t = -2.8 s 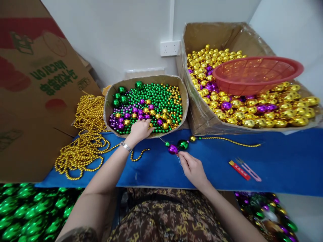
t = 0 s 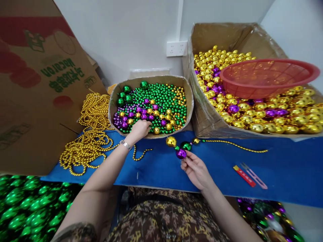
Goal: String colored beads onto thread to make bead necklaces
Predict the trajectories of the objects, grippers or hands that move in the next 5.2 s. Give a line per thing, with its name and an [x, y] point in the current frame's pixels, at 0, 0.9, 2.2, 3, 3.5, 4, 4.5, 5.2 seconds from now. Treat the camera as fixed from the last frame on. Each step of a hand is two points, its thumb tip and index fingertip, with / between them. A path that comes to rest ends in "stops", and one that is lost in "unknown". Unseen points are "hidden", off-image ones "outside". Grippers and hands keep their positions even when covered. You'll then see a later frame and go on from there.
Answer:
long beading needle: [179, 151] [161, 139] [166, 152] outside [221, 133] [209, 134] [219, 133] [217, 138]
medium gold bead: [171, 142] [167, 142] [164, 164] [169, 147] [173, 150] stops
small purple bead: hidden [156, 135] hidden [171, 152] [177, 156] stops
medium gold bead: hidden hidden [157, 130] [157, 130] [157, 130] [162, 130] [183, 161] hidden
left hand: [152, 128]/[153, 127] [155, 134]/[158, 131] [164, 150]/[164, 147] [169, 153]/[170, 142] [156, 127]/[157, 124] [163, 134]/[164, 126] [185, 166]/[190, 161] [203, 181]/[207, 179]
right hand: [186, 158]/[183, 152] [185, 158]/[183, 152] [170, 158]/[165, 156] [318, 159]/[289, 154] [214, 154]/[206, 151] [208, 154]/[200, 151] [223, 146]/[213, 144] [224, 156]/[214, 152]

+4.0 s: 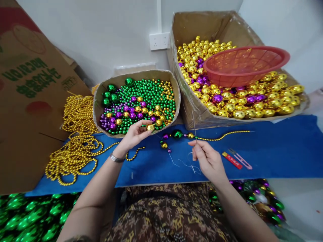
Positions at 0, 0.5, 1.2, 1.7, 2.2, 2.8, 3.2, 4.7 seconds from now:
long beading needle: [194, 126] [203, 124] [203, 129] [188, 132] [181, 134] [184, 137] [170, 138] [161, 147]
medium gold bead: [150, 128] [173, 155] hidden hidden hidden hidden hidden hidden
large green bead: hidden hidden hidden hidden hidden hidden [119, 95] [145, 133]
left hand: [151, 132]/[152, 123] [175, 160]/[179, 154] [193, 172]/[196, 170] [155, 120]/[156, 115] [154, 123]/[153, 116] [119, 97]/[117, 93] [122, 96]/[119, 92] [143, 134]/[142, 124]
right hand: [194, 146]/[187, 143] [208, 136]/[199, 136] [210, 145]/[201, 143] [197, 150]/[189, 146] [192, 153]/[184, 148] [191, 152]/[185, 147] [179, 151]/[173, 147] [174, 158]/[168, 155]

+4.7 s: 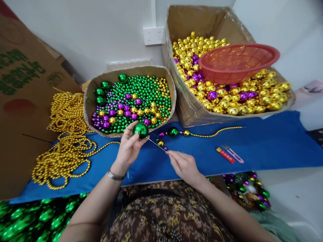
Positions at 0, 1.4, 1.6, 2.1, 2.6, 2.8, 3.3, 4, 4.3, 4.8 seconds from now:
long beading needle: [157, 145] [163, 154] [152, 144] [156, 138] [162, 134] [166, 134] [163, 134] [162, 133] [159, 137] [171, 157]
large green bead: [141, 131] [153, 147] [160, 150] [165, 147] [169, 145] [173, 145] [171, 145] [170, 142] [167, 144] [166, 153]
small gold bead: hidden hidden hidden hidden hidden hidden hidden [154, 123] [151, 128] [160, 148]
left hand: [139, 132]/[137, 122] [156, 155]/[149, 139] [153, 152]/[150, 136] [134, 121]/[136, 121] [159, 113]/[161, 114] [164, 116]/[166, 118] [164, 115]/[163, 116] [153, 122]/[153, 119] [150, 128]/[149, 126] [158, 146]/[158, 146]
right hand: [171, 156]/[165, 153] [169, 160]/[163, 158] [170, 158]/[164, 158] [173, 155]/[169, 156] [176, 154]/[172, 154] [180, 154]/[175, 154] [179, 154]/[174, 154] [178, 153]/[173, 151] [175, 155]/[171, 154] [173, 159]/[170, 155]

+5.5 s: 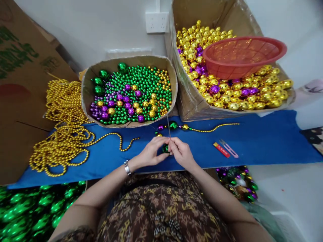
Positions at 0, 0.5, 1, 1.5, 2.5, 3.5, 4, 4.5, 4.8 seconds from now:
long beading needle: [169, 126] [318, 127] hidden hidden [160, 136] [163, 141] [164, 143] [155, 133] [153, 133]
medium gold bead: [159, 136] [156, 138] [148, 126] stops
large green bead: [166, 148] [156, 142] [149, 137] [141, 132] stops
medium purple bead: [141, 118] [141, 118] [141, 118] [142, 119] [143, 122] [150, 132] [156, 137] [164, 139] [162, 140]
left hand: [169, 154]/[171, 143] [165, 149]/[173, 143] [146, 143]/[154, 138] [143, 118]/[147, 115] [140, 121]/[145, 117] [152, 135]/[150, 127] [156, 141]/[155, 129] [128, 118]/[129, 116] [132, 115]/[135, 114]
right hand: [170, 142]/[166, 144] [316, 128]/[298, 129] unknown

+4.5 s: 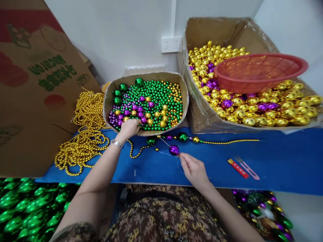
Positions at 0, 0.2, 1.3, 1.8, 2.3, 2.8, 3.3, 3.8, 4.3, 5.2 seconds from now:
long beading needle: [166, 143] [164, 143] [166, 138] [164, 138] [170, 144] [166, 143] [166, 144] [171, 149] [177, 147] [177, 146]
small green bead: hidden [147, 126] [170, 142] [169, 143] [168, 142] [170, 145] [169, 146] [169, 146] [175, 144] [175, 143]
medium gold bead: hidden hidden hidden [156, 128] [163, 137] [160, 138] [160, 138] [163, 140] [171, 137] [174, 137]
left hand: [141, 126]/[142, 125] [146, 124]/[148, 123] [152, 125]/[153, 121] [156, 129]/[155, 123] [162, 137]/[160, 130] [162, 140]/[158, 131] [162, 141]/[156, 131] [165, 144]/[161, 133] [153, 125]/[157, 123] [145, 125]/[145, 123]
right hand: [182, 158]/[177, 156] [180, 158]/[175, 155] [183, 156]/[178, 153] [182, 157]/[177, 154] [181, 155]/[177, 153] [183, 156]/[181, 156] [183, 157]/[180, 157] [178, 157]/[176, 157] [182, 156]/[180, 151] [184, 156]/[181, 150]

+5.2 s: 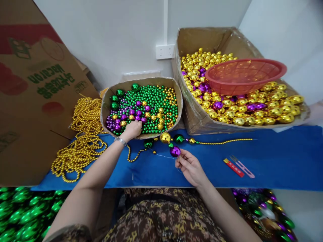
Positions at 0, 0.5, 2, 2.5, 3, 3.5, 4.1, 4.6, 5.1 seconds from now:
long beading needle: [173, 148] [167, 148] [170, 144] [171, 143] [277, 117] [244, 135] [238, 137] [194, 130] [166, 140]
medium purple bead: [175, 151] [170, 152] [170, 155] [172, 155] [173, 154] [157, 152] [140, 149] stops
small green bead: [171, 145] [165, 146] hidden hidden [182, 157] hidden hidden [143, 150] [143, 150]
medium gold bead: [166, 138] [158, 139] [167, 152] [167, 152] [187, 155] hidden hidden [148, 151] [148, 151]
small purple bead: hidden [150, 131] hidden hidden [192, 154] hidden hidden [155, 152] [155, 152]
large green bead: hidden hidden [114, 107] [114, 107] [114, 107] [114, 107] [114, 107] [121, 106] [127, 106]
left hand: [142, 128]/[142, 127] [150, 130]/[150, 129] [165, 142]/[165, 142] [172, 150]/[174, 137] [169, 158]/[172, 149] [176, 163]/[179, 160] [157, 158]/[162, 155] [120, 105]/[119, 100] [122, 100]/[128, 103]
right hand: [180, 157]/[177, 152] [177, 157]/[174, 151] [178, 153]/[174, 147] [177, 145]/[172, 146] [242, 136]/[233, 135] [229, 141]/[221, 136] [232, 137]/[226, 133] [192, 146]/[186, 144] [173, 153]/[168, 148]

